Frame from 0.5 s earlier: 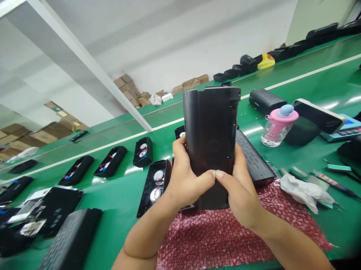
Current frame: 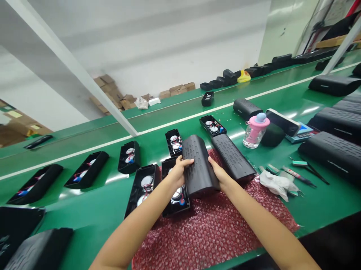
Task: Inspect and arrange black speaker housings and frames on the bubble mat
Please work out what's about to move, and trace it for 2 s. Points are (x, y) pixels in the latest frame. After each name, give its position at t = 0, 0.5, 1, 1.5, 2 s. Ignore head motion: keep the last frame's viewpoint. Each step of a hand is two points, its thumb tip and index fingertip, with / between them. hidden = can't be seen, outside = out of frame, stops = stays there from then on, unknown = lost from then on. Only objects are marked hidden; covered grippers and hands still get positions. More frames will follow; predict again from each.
black speaker housing: (199, 166) (204, 170) (208, 167) stops
left hand: (196, 160)/(190, 154) (205, 164)/(193, 158) (212, 162)/(201, 157) (161, 176)/(158, 161) (159, 216)/(142, 197)
right hand: (206, 158)/(197, 163) (214, 169)/(210, 167) (218, 186)/(223, 169) (210, 202)/(208, 188) (181, 189)/(186, 183)

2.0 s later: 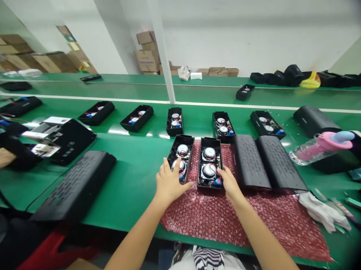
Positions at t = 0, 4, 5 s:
open black speaker frame: (180, 157) (188, 154) hidden
open black speaker frame: (210, 163) (213, 173) hidden
black patterned speaker cover: hidden (168, 163) (181, 163)
black patterned speaker cover: hidden (281, 182) (212, 165)
left hand: (189, 180)/(177, 159) (155, 165)/(179, 150) (194, 159)/(183, 140)
right hand: (217, 168)/(217, 164) (261, 163)/(238, 145) (211, 163)/(199, 166)

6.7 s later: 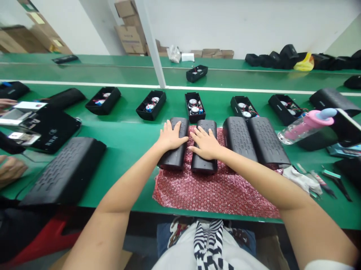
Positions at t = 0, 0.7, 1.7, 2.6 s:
black speaker housing: (240, 140) (240, 140) (246, 130) (236, 144)
black patterned speaker cover: (174, 143) (175, 144) (182, 139) (182, 139)
left hand: (187, 137)/(178, 121) (187, 141)/(183, 126) (245, 124)/(243, 128) (248, 136)/(232, 125)
right hand: (188, 148)/(190, 133) (189, 146)/(192, 132) (258, 137)/(259, 127) (271, 136)/(268, 141)

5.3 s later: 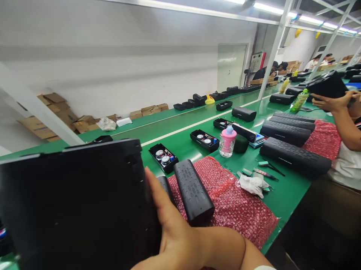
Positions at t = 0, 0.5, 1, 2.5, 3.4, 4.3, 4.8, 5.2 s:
black speaker housing: hidden hidden hidden hidden hidden (184, 133) (188, 137) (194, 141)
open black speaker frame: (164, 157) (164, 157) (164, 157) (164, 157) (164, 157) (164, 157) (164, 157) (167, 149)
right hand: outside/(142, 167) (130, 233)/(148, 164) (131, 230)/(145, 162) (142, 213)/(148, 163) (149, 224)/(137, 174) (186, 131)/(189, 130) (190, 137)/(192, 135) (191, 159)/(189, 155)

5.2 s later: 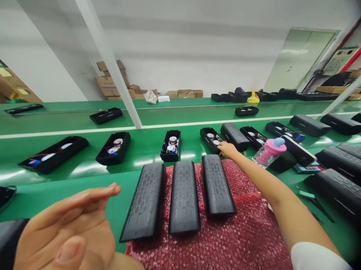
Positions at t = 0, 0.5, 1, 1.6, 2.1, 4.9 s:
black speaker housing: (217, 184) (217, 184) (216, 189) (181, 203) (155, 230) (185, 211)
open black speaker frame: (213, 140) (242, 169) (246, 177) stops
right hand: (218, 154)/(218, 150) (257, 192)/(253, 192) (217, 188)/(220, 179) (207, 219)/(217, 177) (181, 197)/(179, 158) (188, 226)/(196, 162)

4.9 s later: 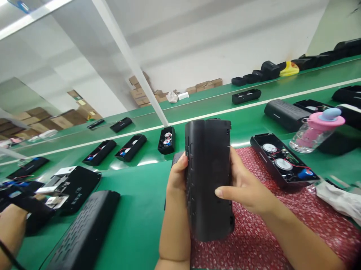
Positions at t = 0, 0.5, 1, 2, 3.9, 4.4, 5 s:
black speaker housing: (209, 178) (212, 177) (212, 177) (211, 177) (206, 128) stops
open black speaker frame: (192, 138) (192, 138) (192, 138) (192, 138) (228, 127) (240, 150) (252, 171)
right hand: (214, 190)/(217, 142) (217, 188)/(219, 139) (218, 188)/(218, 141) (225, 169)/(217, 138) (225, 140)/(228, 135) (244, 173)/(244, 172) (256, 234)/(247, 216)

